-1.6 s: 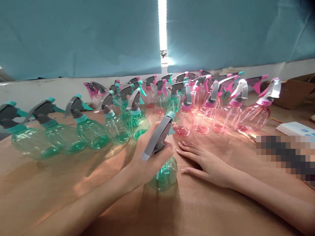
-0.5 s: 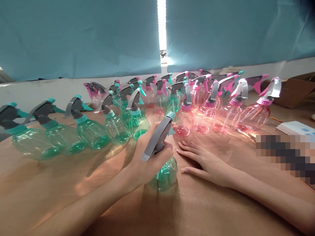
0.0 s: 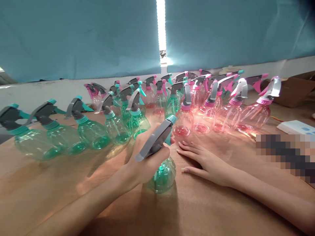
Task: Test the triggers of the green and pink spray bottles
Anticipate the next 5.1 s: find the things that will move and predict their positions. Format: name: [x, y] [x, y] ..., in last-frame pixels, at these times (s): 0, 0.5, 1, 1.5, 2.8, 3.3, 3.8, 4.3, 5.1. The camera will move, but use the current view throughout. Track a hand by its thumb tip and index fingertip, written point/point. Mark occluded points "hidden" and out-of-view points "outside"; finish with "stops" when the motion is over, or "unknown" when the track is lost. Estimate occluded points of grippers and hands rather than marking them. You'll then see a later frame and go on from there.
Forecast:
left hand: [166, 148]/[171, 145] [167, 146]/[172, 134] [167, 146]/[170, 136] [167, 145]/[170, 137] [167, 145]/[169, 133] [164, 147]/[164, 142] [167, 147]/[171, 134] [167, 145]/[172, 137] [168, 143]/[173, 131]

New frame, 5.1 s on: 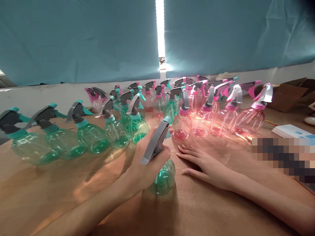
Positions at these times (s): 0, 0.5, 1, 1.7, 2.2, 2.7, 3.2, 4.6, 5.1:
left hand: [167, 147]/[172, 135] [168, 146]/[173, 133] [167, 148]/[165, 147] [168, 147]/[167, 143] [168, 146]/[173, 135] [169, 145]/[173, 135] [169, 145]/[169, 143] [165, 148]/[167, 148] [165, 147]/[161, 149]

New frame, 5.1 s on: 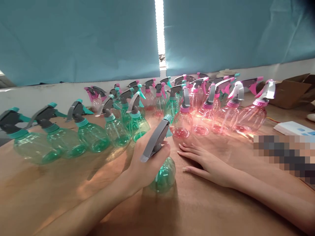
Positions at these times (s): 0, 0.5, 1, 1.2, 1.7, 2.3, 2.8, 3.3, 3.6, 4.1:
green spray bottle: [161, 165] [161, 166] [161, 166] [162, 167] [160, 143] [160, 124] [159, 122] [160, 117] stops
pink spray bottle: [183, 118] [183, 118] [183, 118] [183, 118] [183, 118] [183, 118] [183, 118] [183, 118] [183, 118] [191, 136]
right hand: [185, 171]/[177, 152] [185, 172]/[177, 154] [172, 189]/[168, 153] [158, 190]/[164, 146] [157, 154]/[165, 132] [157, 133]/[163, 115] [158, 132]/[163, 107] [188, 123]/[193, 112] [176, 123]/[183, 110] [185, 143]/[190, 126]

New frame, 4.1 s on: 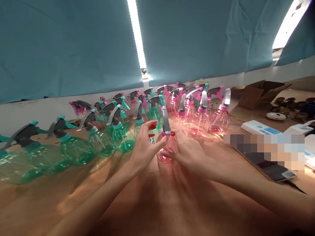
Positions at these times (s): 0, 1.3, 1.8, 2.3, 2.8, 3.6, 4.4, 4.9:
pink spray bottle: [167, 143] [132, 177] stops
left hand: [166, 136]/[159, 124] [140, 158]/[136, 156] [140, 158]/[139, 153] [142, 157]/[141, 148] [143, 157]/[142, 149] [142, 155]/[145, 148] [139, 160]/[139, 160] [141, 157]/[144, 150]
right hand: [162, 150]/[168, 134] [166, 177]/[163, 154] [166, 178]/[163, 154] [167, 174]/[163, 154] stops

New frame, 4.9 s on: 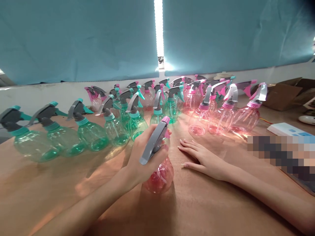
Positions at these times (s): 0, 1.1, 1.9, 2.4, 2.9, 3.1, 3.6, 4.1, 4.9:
left hand: [165, 147]/[168, 140] [167, 145]/[169, 134] [171, 149]/[171, 132] [170, 148]/[170, 133] [167, 148]/[167, 143] [167, 149]/[167, 146] [168, 147]/[170, 133] [169, 147]/[171, 130] [170, 150]/[171, 130]

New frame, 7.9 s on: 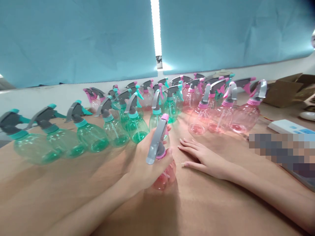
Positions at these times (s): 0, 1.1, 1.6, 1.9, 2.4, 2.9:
pink spray bottle: [162, 163] [162, 164] [163, 162] [169, 160] [187, 149] [187, 128]
left hand: [168, 149]/[171, 128] [167, 153]/[170, 144] [169, 149]/[175, 132] [176, 146]/[177, 128] [201, 135]/[193, 117] [188, 135]/[180, 115]

